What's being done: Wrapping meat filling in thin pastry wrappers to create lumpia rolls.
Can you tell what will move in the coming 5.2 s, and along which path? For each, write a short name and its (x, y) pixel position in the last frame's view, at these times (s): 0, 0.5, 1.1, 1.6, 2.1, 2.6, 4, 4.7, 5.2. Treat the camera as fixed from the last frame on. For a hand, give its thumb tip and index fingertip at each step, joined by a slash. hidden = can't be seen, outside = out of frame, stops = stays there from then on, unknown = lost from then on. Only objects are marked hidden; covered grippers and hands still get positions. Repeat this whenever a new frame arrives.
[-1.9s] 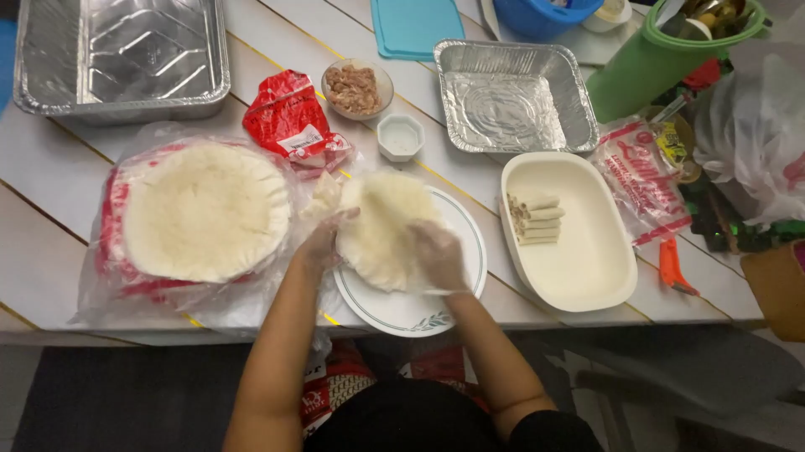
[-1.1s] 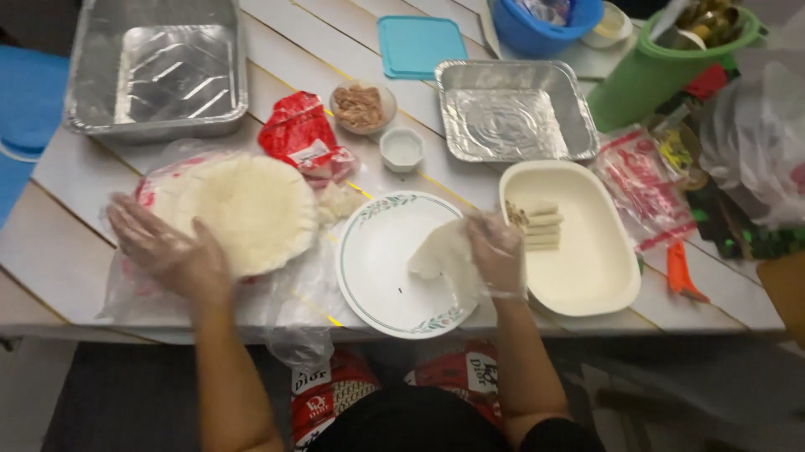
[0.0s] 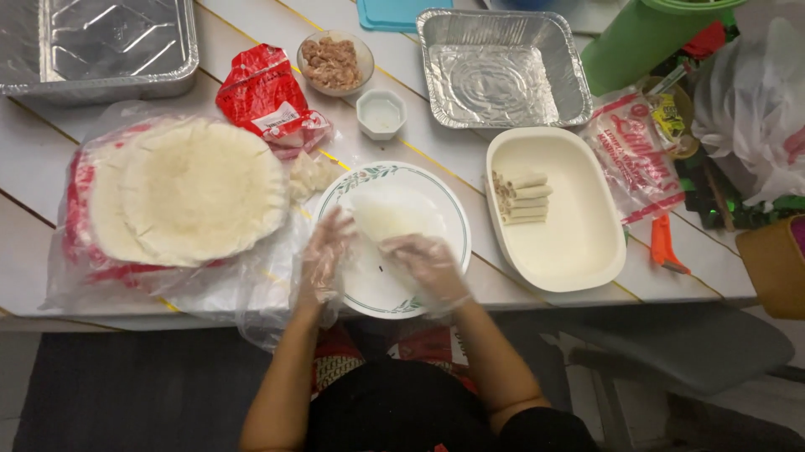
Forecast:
thin translucent pastry wrapper: (384, 239) (407, 257) (415, 249) (413, 249) (399, 255) (398, 250) (413, 263) (393, 260) (389, 257)
left hand: (331, 239)/(335, 203) (366, 246)/(366, 234) (377, 263)/(372, 252) (375, 259)/(368, 245) (361, 260)/(360, 267) (357, 266)/(354, 271) (390, 247)/(394, 252) (404, 263)/(403, 264) (386, 268)/(381, 243)
right hand: (389, 255)/(379, 253) (445, 218)/(442, 205) (447, 207)/(444, 194) (425, 229)/(424, 210) (435, 286)/(430, 282) (364, 308)/(365, 266) (437, 222)/(436, 212) (399, 263)/(404, 245) (391, 268)/(393, 242)

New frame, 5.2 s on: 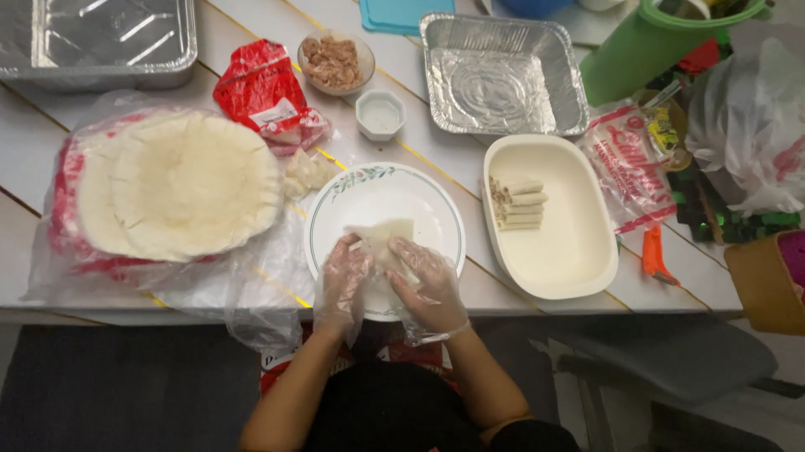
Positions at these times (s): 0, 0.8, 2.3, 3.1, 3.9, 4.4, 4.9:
thin translucent pastry wrapper: (384, 264) (389, 259) (388, 262) (386, 264) (386, 274) (389, 281) (392, 290)
left hand: (380, 274)/(376, 249) (391, 271)/(388, 258) (395, 269)/(388, 265) (387, 268)/(376, 261) (382, 271)/(378, 259) (377, 273)/(378, 267) (380, 271)/(381, 270)
right hand: (386, 275)/(388, 250) (387, 278)/(395, 254) (393, 272)/(393, 263) (399, 265)/(398, 264) (412, 266)/(415, 259) (400, 259)/(406, 257) (408, 267)/(408, 264)

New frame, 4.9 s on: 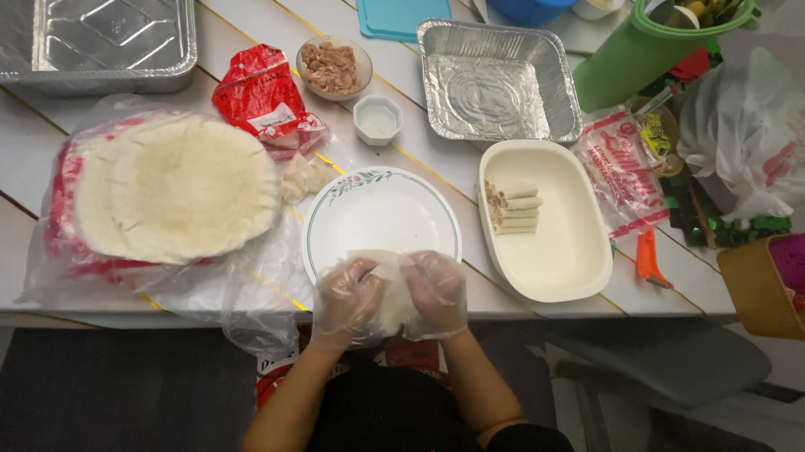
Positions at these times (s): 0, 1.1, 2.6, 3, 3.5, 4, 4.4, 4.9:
left hand: (378, 272)/(379, 271) (396, 245)/(383, 228) (408, 264)/(405, 261) (400, 260)/(398, 269) (389, 258)/(398, 262) (399, 255)/(400, 258) (400, 263)/(396, 270) (395, 268)/(391, 270)
right hand: (405, 269)/(406, 265) (392, 253)/(396, 250) (392, 269)/(417, 263) (401, 262)/(411, 273) (402, 262)/(407, 260) (398, 256)/(417, 261) (395, 270)/(405, 273) (395, 263)/(405, 263)

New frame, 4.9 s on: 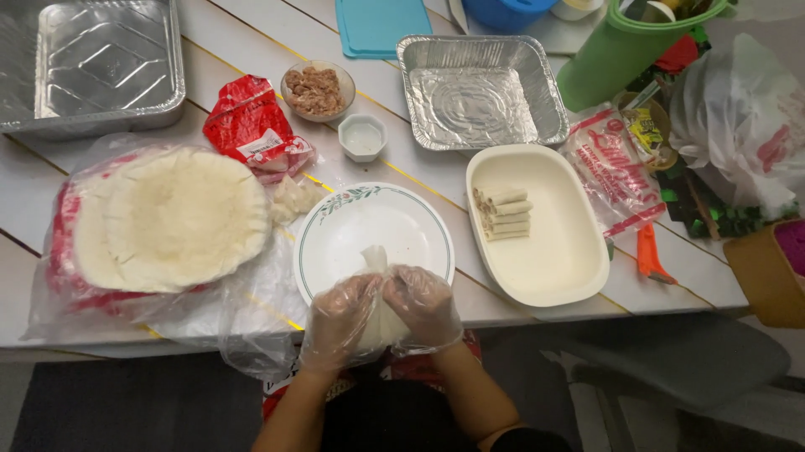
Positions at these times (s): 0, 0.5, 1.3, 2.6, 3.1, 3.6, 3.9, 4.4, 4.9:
thin translucent pastry wrapper: (380, 310) (382, 309) (386, 294) (378, 287) (379, 300) (389, 306) (385, 299) (379, 307) (382, 308)
left hand: (379, 285)/(375, 287) (368, 289)/(361, 296) (370, 278)/(355, 274) (324, 262)/(333, 270) (384, 270)/(369, 260) (383, 274)/(378, 278) (364, 268)/(370, 274) (374, 273)/(374, 280) (384, 277)/(373, 270)
right hand: (377, 281)/(387, 280) (384, 277)/(389, 280) (389, 266)/(394, 262) (421, 242)/(416, 244) (408, 265)/(404, 265) (390, 272)/(395, 272) (412, 255)/(410, 256) (379, 276)/(386, 275) (396, 263)/(392, 269)

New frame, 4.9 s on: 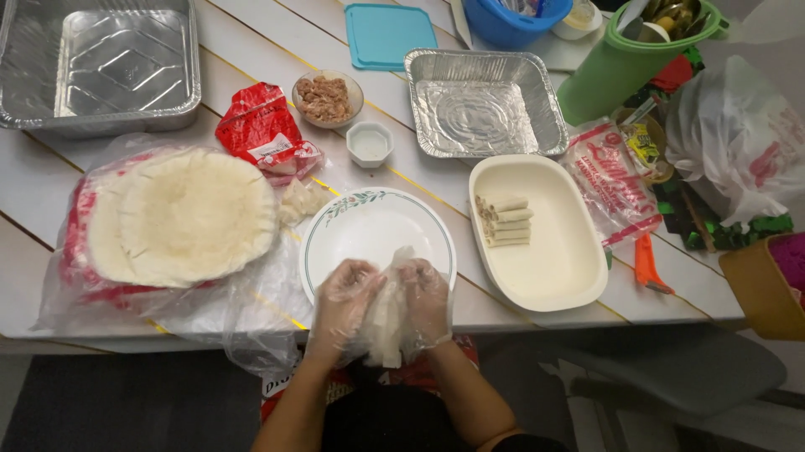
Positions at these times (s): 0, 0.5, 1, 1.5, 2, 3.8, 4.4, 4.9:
thin translucent pastry wrapper: (387, 310) (391, 305) (399, 292) (415, 286) (426, 281) (402, 283) (382, 256) (385, 261)
thin translucent pastry wrapper: hidden hidden (360, 298) (352, 296) (337, 293) (196, 218) stops
left hand: (391, 279)/(380, 271) (383, 267)/(374, 273) (341, 257)/(334, 268) (317, 259)/(311, 268) (284, 265)/(280, 274) (353, 289)/(364, 275) (336, 257)/(349, 256) (343, 242)/(343, 232)
right hand: (402, 267)/(397, 273) (416, 258)/(409, 264) (442, 249)/(434, 251) (452, 249)/(449, 250) (471, 250)/(470, 253) (432, 291)/(439, 249) (425, 273)/(415, 270) (397, 218)/(402, 205)

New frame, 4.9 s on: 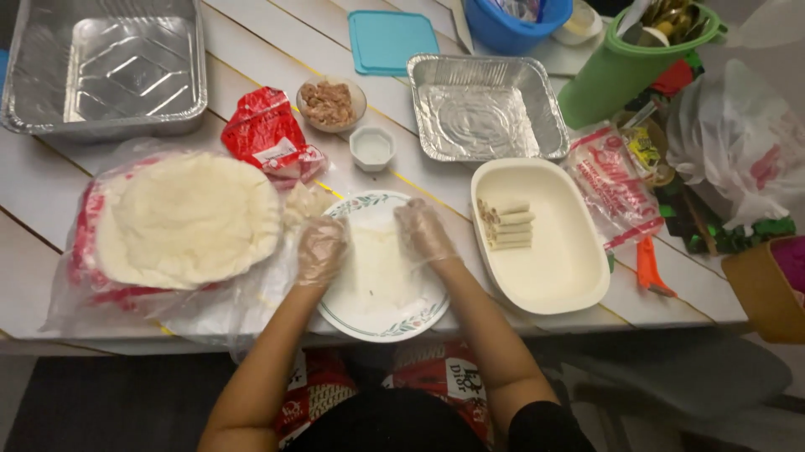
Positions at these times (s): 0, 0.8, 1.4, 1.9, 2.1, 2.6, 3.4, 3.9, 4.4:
left hand: (341, 241)/(341, 231) (331, 218)/(330, 219) (334, 211)/(330, 216) (335, 210)/(331, 215) (336, 210)/(333, 215) (336, 212)/(333, 216) (327, 214)/(331, 213) (329, 211)/(333, 213) (336, 207)/(336, 213)
right hand: (395, 218)/(399, 205) (337, 111)/(331, 109) (328, 101)/(338, 96) (326, 109)/(327, 99) (328, 94)/(330, 94) (315, 100)/(317, 99) (329, 107)/(332, 89) (337, 127)/(341, 105) (342, 126)/(340, 101)

